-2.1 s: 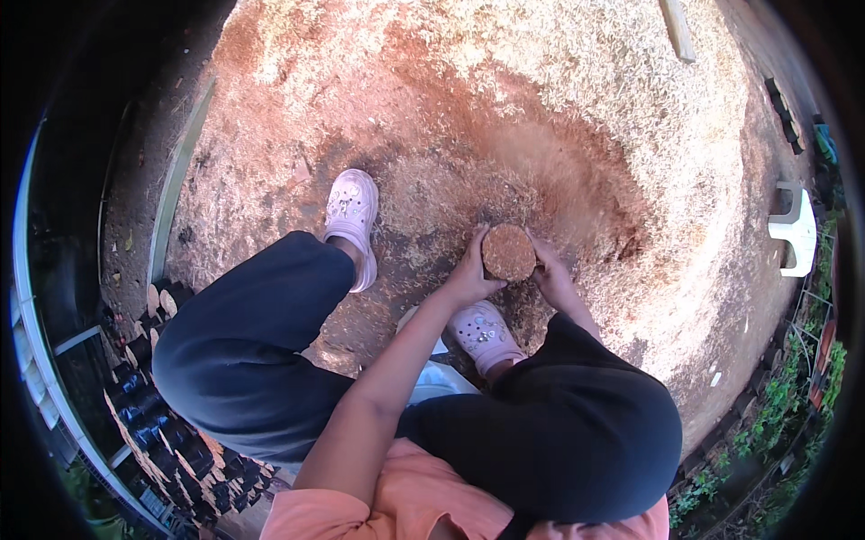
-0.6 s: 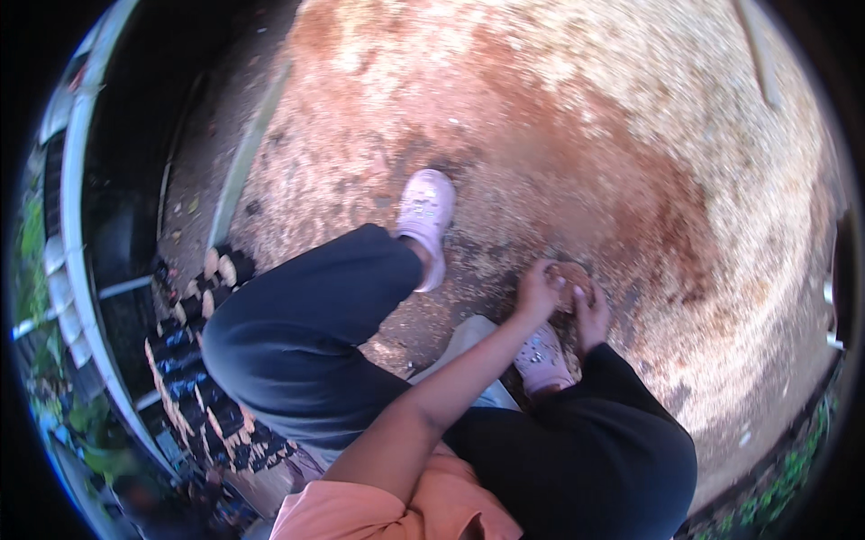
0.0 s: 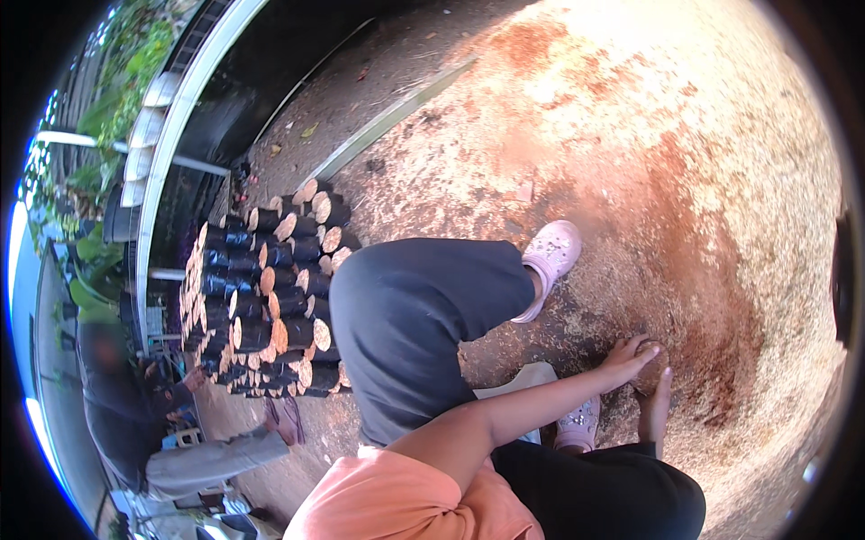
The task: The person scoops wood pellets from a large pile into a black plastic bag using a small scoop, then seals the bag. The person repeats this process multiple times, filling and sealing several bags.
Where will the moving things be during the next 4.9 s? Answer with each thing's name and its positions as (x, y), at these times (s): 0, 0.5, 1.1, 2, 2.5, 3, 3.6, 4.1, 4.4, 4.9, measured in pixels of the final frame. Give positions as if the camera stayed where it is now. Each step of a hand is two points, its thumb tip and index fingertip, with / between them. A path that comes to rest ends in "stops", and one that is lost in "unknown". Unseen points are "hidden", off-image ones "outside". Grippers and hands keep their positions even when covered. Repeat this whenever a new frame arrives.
filled black plastic bag: (650, 367) (697, 245) (223, 295) (325, 291) stops
flat folded black plastic bags: hidden hidden (460, 283) (460, 283) (460, 283) (460, 283) (479, 283) (485, 283) (476, 286) (472, 279)
left hand: (655, 349)/(644, 335) (664, 231)/(648, 207) (211, 304)/(241, 273) (307, 283)/(332, 285) (303, 294)/(317, 304) (440, 311)/(438, 302) (471, 306)/(462, 291) (469, 300)/(463, 292) (463, 299)/(457, 288) (456, 308)/(452, 294)
right hand: (670, 370)/(657, 360) (766, 225)/(739, 217) (209, 256)/(262, 224) (326, 268)/(343, 271) (338, 274)/(353, 271) (501, 277)/(506, 274) (505, 272)/(508, 273) (505, 273)/(510, 274) (512, 96)/(525, 113) (622, 294)/(655, 271)

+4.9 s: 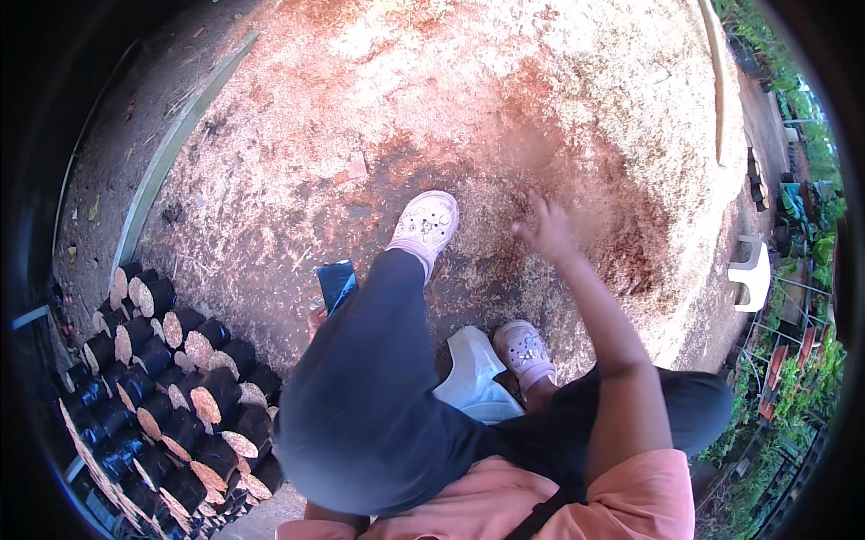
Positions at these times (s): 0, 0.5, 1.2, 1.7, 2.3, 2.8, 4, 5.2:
left hand: (340, 325)/(327, 313) (370, 369)/(359, 357) (413, 386)/(404, 374) (388, 415)/(377, 403) (416, 385)/(412, 366) (414, 379)/(416, 368) (415, 385)/(419, 375) (416, 386)/(420, 376)
right hand: (512, 228)/(532, 193) (438, 239)/(434, 211) (477, 226)/(496, 205) (543, 182)/(531, 181) (184, 27)/(196, 37) (161, 363)/(170, 355) (210, 392)/(192, 381) (222, 420)/(195, 394)

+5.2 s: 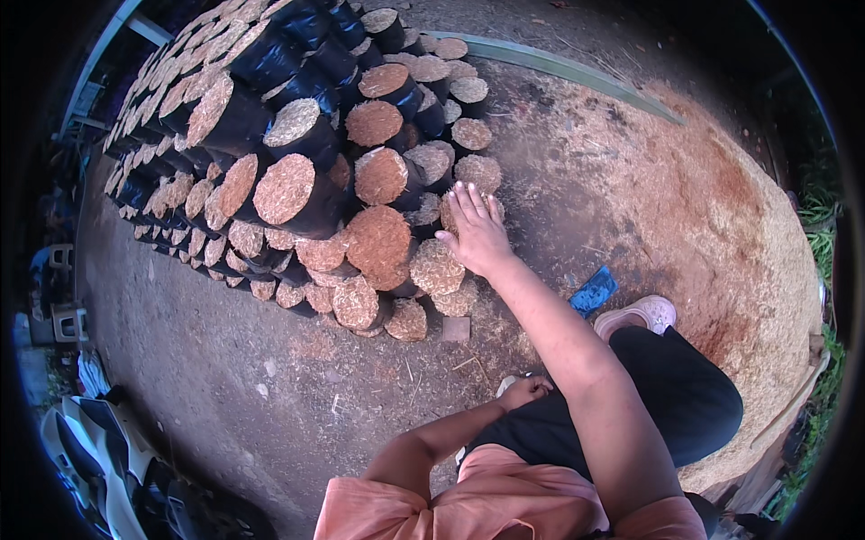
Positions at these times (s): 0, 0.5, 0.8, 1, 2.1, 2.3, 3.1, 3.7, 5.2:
flat folded black plastic bags: (592, 292) (592, 292) (592, 292) (592, 292) (592, 292) (593, 293) (621, 279) (783, 381) (757, 403)
left hand: (543, 392)/(549, 389) (542, 392)/(549, 389) (539, 389)/(544, 381) (538, 394)/(541, 386) (553, 334)/(554, 330) (571, 313)/(569, 299) (602, 281)/(594, 275) (774, 381)/(785, 364) (757, 401)/(748, 396)
right hand: (437, 232)/(452, 188) (446, 234)/(463, 189) (433, 240)/(444, 196) (428, 244)/(439, 200) (717, 232)/(713, 236) (777, 293)/(776, 283) (740, 459)/(750, 441) (787, 385)/(781, 372) (737, 414)/(744, 413)

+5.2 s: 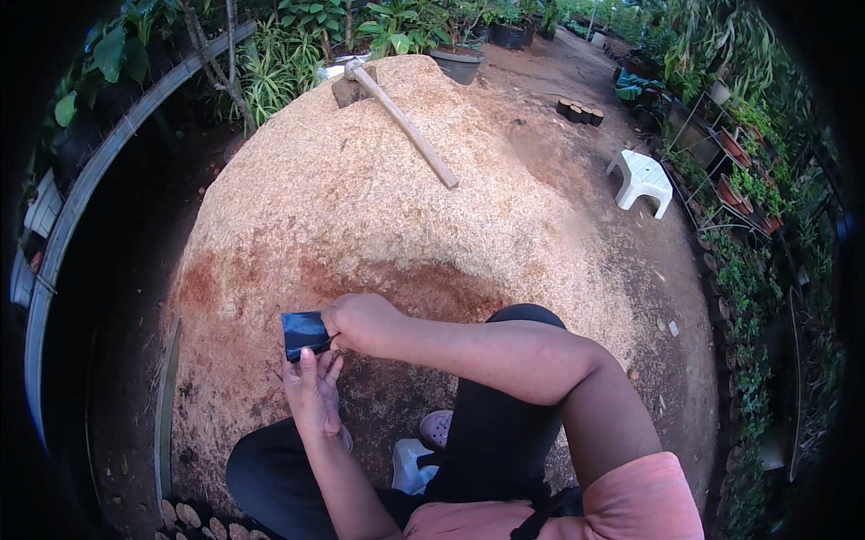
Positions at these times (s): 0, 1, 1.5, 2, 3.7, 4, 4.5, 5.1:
flat folded black plastic bags: (307, 335) (304, 338) (292, 346) (318, 345) (282, 405) stops
empty black plastic bag: hidden (336, 338) (334, 316) (336, 272) (313, 367) (326, 357) (331, 360) (344, 374)
left hand: (298, 348)/(310, 343) (313, 348)/(319, 349) (295, 352)/(303, 359) (298, 360)/(304, 360) (324, 370)/(299, 361) (333, 364)/(308, 354) (325, 377)/(291, 353) (334, 368)/(322, 366)
right hand: (339, 346)/(338, 331) (328, 337)/(337, 332) (338, 300)/(343, 297) (343, 272)/(342, 272) (331, 367)/(325, 350) (339, 361)/(330, 346) (347, 342)/(342, 335) (355, 359)/(347, 368)

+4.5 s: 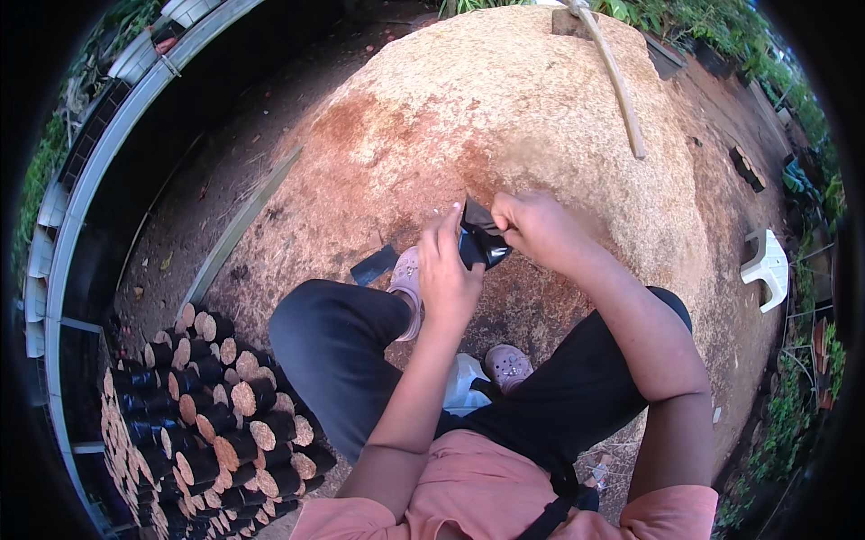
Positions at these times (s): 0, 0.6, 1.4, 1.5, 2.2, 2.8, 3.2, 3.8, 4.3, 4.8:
empty black plastic bag: (481, 239) (479, 261) (463, 253) (468, 256) (481, 261) (481, 238) (487, 275) (466, 231) (461, 220) (479, 216)
left hand: (461, 253)/(449, 211) (467, 251)/(457, 243) (453, 251)/(440, 248) (462, 251)/(452, 248) (468, 275)/(459, 262) (458, 248)/(436, 226) (449, 235)/(460, 231) (444, 237)/(436, 243) (426, 236)/(420, 243) (449, 239)/(441, 241)
right hand: (506, 231)/(509, 221) (504, 251)/(491, 255) (503, 267)/(500, 267) (501, 267)/(491, 265) (512, 263)/(509, 263) (526, 251)/(501, 247) (523, 263)/(522, 264) (483, 234)/(480, 220) (483, 215)/(482, 209) (493, 212)/(492, 210)

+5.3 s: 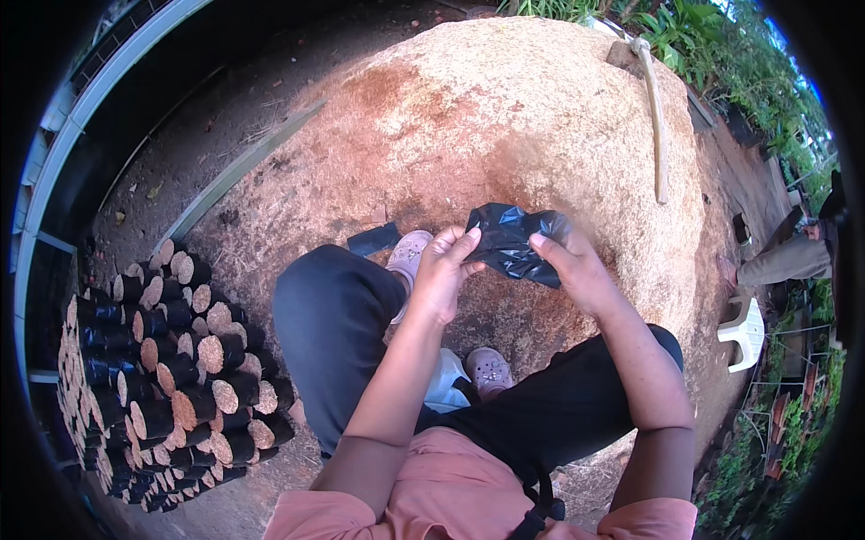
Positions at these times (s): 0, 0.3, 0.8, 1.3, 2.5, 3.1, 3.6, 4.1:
empty black plastic bag: (516, 242) (521, 233) (531, 246) (548, 237) (527, 252) (533, 248) (535, 253) (532, 263)
left hand: (473, 231)/(476, 242) (470, 230)/(476, 222) (507, 252)/(492, 230) (490, 239)/(488, 231) (470, 232)/(477, 248) (479, 235)/(484, 239) (478, 235)/(475, 237) (493, 246)/(488, 248)
right hand: (532, 236)/(520, 235) (545, 223)/(532, 226) (559, 224)/(545, 228) (564, 228)/(553, 219) (523, 310)/(518, 261) (546, 247)/(533, 238) (558, 230)/(540, 230) (537, 250)/(523, 245)

